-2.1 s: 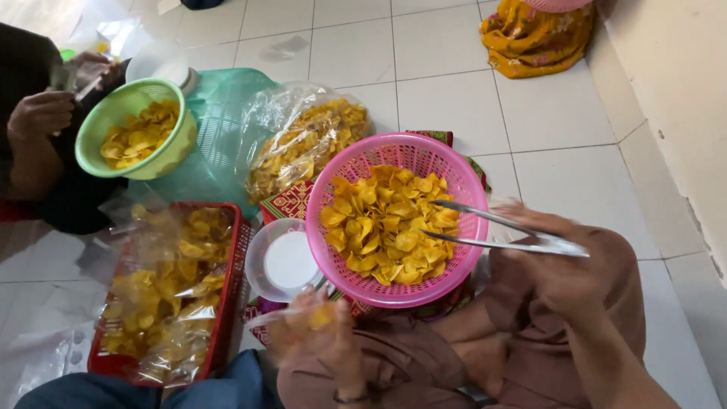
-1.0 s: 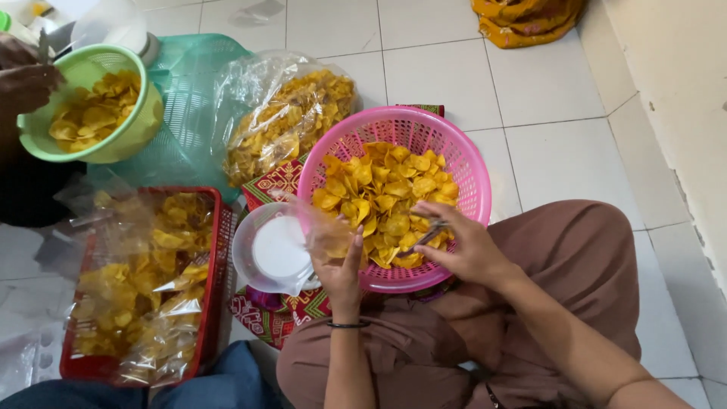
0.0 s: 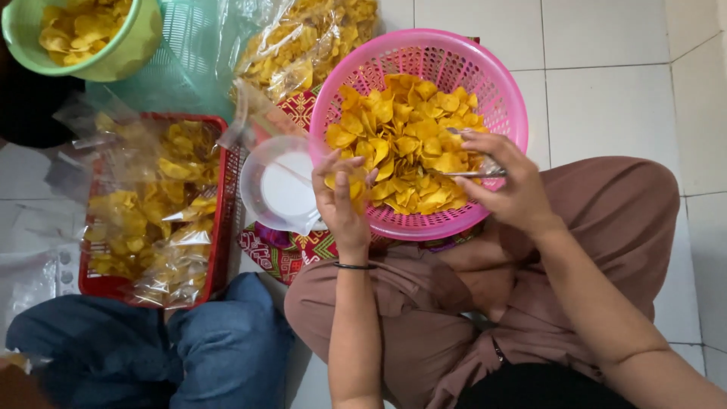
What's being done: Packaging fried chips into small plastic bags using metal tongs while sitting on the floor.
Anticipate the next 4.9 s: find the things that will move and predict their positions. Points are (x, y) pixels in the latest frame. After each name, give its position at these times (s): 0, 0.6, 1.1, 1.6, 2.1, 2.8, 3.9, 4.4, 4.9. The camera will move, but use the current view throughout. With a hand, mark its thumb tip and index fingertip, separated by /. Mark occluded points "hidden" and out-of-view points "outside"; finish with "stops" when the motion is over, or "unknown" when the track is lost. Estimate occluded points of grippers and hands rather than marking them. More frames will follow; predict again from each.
metal tongs: (475, 166) (441, 194) (421, 195) (443, 208) (464, 186) (476, 174) (498, 159) (493, 141) (481, 147)
small clear plastic bag of chips: (329, 173) (336, 172) (340, 170) (339, 170) (335, 165) (329, 160) (327, 144) (338, 135) (342, 135)
left hand: (341, 174)/(337, 151) (337, 173)/(338, 155) (342, 169)/(343, 154) (345, 172)/(344, 156) (344, 170)/(343, 153) (347, 170)/(344, 153) (352, 168)/(346, 151) (363, 168)/(354, 154) (369, 169)/(363, 161)
right hand: (454, 186)/(459, 150) (428, 209)/(423, 174) (410, 205)/(410, 190) (434, 225)/(436, 203) (444, 202)/(448, 175) (456, 184)/(465, 162) (480, 173)/(490, 153) (471, 153)/(484, 135) (460, 158)/(466, 145)

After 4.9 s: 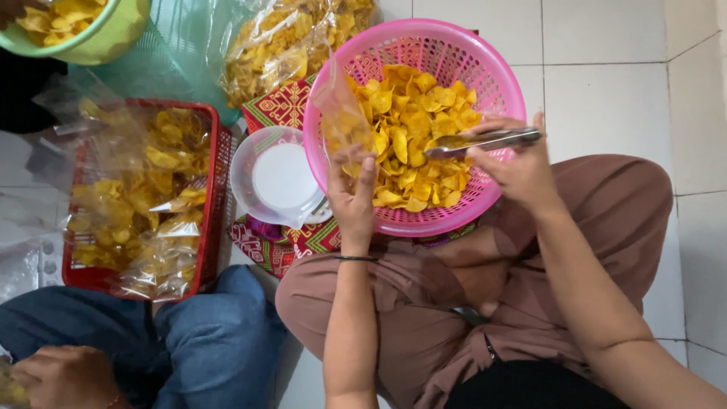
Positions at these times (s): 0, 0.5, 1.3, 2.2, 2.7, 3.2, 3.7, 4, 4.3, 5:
metal tongs: (486, 142) (497, 114) (627, 105) (636, 107) (467, 148) (461, 154) (459, 154) (444, 153) (442, 150) (447, 184)
small clear plastic bag of chips: (344, 125) (347, 121) (421, 123) (420, 140) (407, 117) (403, 124) (413, 119) (414, 123) (416, 119) (418, 116)
left hand: (372, 161)/(365, 153) (373, 160)/(367, 154) (399, 160)/(371, 142) (401, 166)/(371, 139) (400, 158)/(370, 135) (400, 161)/(369, 140) (398, 159)/(371, 137) stops
right hand: (464, 153)/(471, 139) (465, 135)/(486, 94) (604, 133)/(633, 99) (627, 134)/(672, 87) (451, 169)/(454, 141) (452, 175)/(451, 145) (451, 173)/(450, 133) (435, 171)/(444, 129) (432, 167)/(439, 134) (437, 205)/(429, 155)

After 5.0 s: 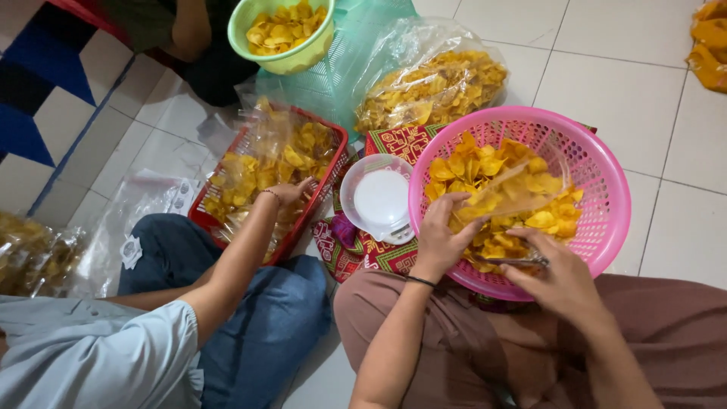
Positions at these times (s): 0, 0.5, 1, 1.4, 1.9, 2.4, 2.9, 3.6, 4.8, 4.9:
metal tongs: (523, 260) (516, 260) (492, 261) (553, 216) (530, 238) (514, 239) (549, 224) (542, 222) (499, 210) (501, 215)
small clear plastic bag of chips: (511, 192) (509, 192) (505, 190) (498, 191) (498, 195) (498, 191) (503, 195) (495, 196) (476, 187) (475, 186)
left hand: (483, 220)/(466, 196) (487, 222)/(468, 197) (485, 221)/(467, 199) (481, 219)/(464, 198) (480, 222)/(463, 201) (480, 220)/(462, 199) (476, 221)/(460, 199) (478, 223)/(461, 202) (470, 215)/(454, 200) (469, 214)/(454, 201)
right hand: (508, 276)/(512, 230) (492, 276)/(500, 232) (480, 270)/(485, 237) (523, 222)/(557, 181) (500, 249)/(521, 206) (494, 248)/(512, 217) (523, 236)/(539, 202) (514, 238)/(535, 209) (481, 228)/(498, 193) (484, 230)/(496, 196)

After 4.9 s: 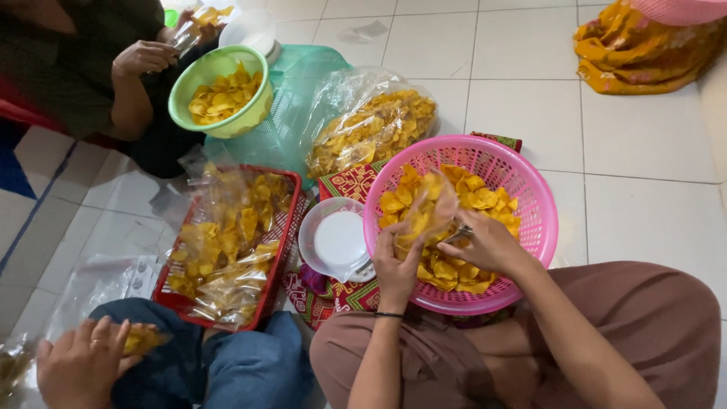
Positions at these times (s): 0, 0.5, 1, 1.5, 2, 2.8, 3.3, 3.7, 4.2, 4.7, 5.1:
metal tongs: (457, 233) (502, 237) (486, 230) (479, 231) (503, 215) (492, 274) (500, 269) (494, 270) (521, 256) (549, 240) (517, 236)
right hand: (444, 251)/(449, 216) (478, 248)/(473, 231) (464, 250)/(484, 223) (458, 255)/(474, 246) (481, 232)/(508, 216) (483, 297)/(472, 251) (484, 288)/(478, 235) (481, 289)/(472, 256) (493, 274)/(493, 240) (519, 262)/(542, 214) (483, 251)/(496, 217)

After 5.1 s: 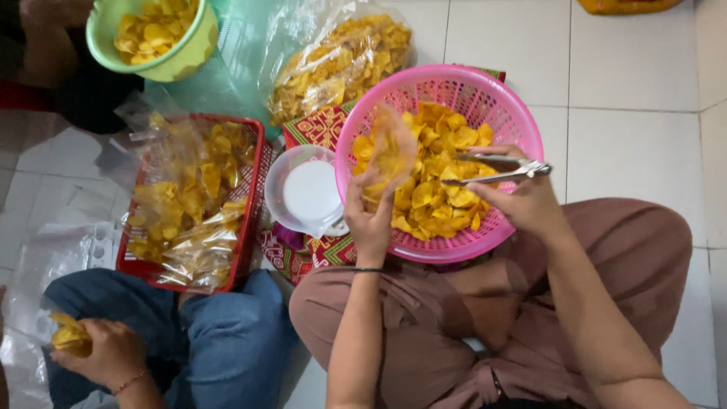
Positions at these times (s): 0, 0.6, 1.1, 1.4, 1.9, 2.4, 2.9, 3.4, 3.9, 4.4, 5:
metal tongs: (500, 169) (500, 214) (604, 174) (631, 165) (554, 102) (578, 70) (523, 168) (473, 199) (498, 175) (531, 166) (481, 179)
small clear plastic bag of chips: (389, 153) (410, 153) (424, 156) (450, 177) (458, 183) (442, 181) (355, 172) (335, 163) (353, 162) (343, 172) (333, 175)
large round yellow chip: hidden (471, 199) (492, 174) (519, 166) (507, 181) (458, 180) (358, 176) (340, 167) (356, 163) (350, 174) (344, 182)
left hand: (396, 183)/(379, 171) (402, 185)/(385, 174) (407, 189)/(385, 171) (413, 191)/(388, 170) (419, 194)/(395, 170) (413, 197)/(389, 168) (389, 192)/(374, 165) (367, 191)/(345, 167) (374, 189)/(359, 178) (380, 191)/(366, 171) (377, 186)/(351, 167)
right hand: (464, 189)/(478, 150) (475, 239)/(468, 208) (568, 188)/(578, 166) (621, 174)/(625, 153) (547, 124)/(541, 98) (647, 112)/(616, 80) (495, 186)/(509, 152) (435, 223)/(449, 169) (464, 192)/(472, 167) (502, 187)/(513, 153) (454, 190)/(457, 169)

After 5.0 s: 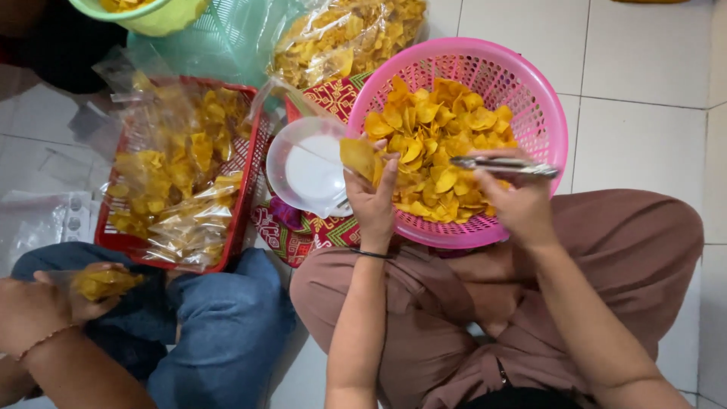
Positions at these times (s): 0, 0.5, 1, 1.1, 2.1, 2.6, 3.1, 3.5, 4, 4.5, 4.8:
metal tongs: (505, 166) (541, 168) (495, 186) (520, 172) (678, 122) (702, 25) (626, 57) (654, 68) (651, 70) (636, 76) (638, 78)
small clear plastic bag of chips: (346, 148) (348, 147) (349, 146) (350, 145) (397, 96) (407, 105) (457, 123) (465, 140) (455, 140) (448, 145) (448, 148)
oval yellow fried chip: hidden hidden hidden hidden (532, 89) outside (543, 29) (527, 45) (512, 72) (481, 80) (490, 84)
left hand: (394, 164)/(367, 141) (395, 163)/(360, 137) (398, 163)/(365, 138) (399, 163)/(365, 137) (435, 114)/(411, 88) (442, 133)/(418, 115) (456, 182)/(440, 144) (460, 188)/(442, 157) (457, 186)/(439, 154) (453, 182)/(434, 149) (453, 182)/(435, 145)
right hand: (475, 175)/(481, 153) (500, 185)/(522, 151) (475, 193)/(474, 168) (483, 187)/(490, 164) (634, 133)/(656, 101) (695, 49)/outside (658, 81)/(676, 31) (638, 86)/(667, 46) (625, 96)/(642, 58) (602, 106)/(623, 61) (614, 106)/(643, 60)

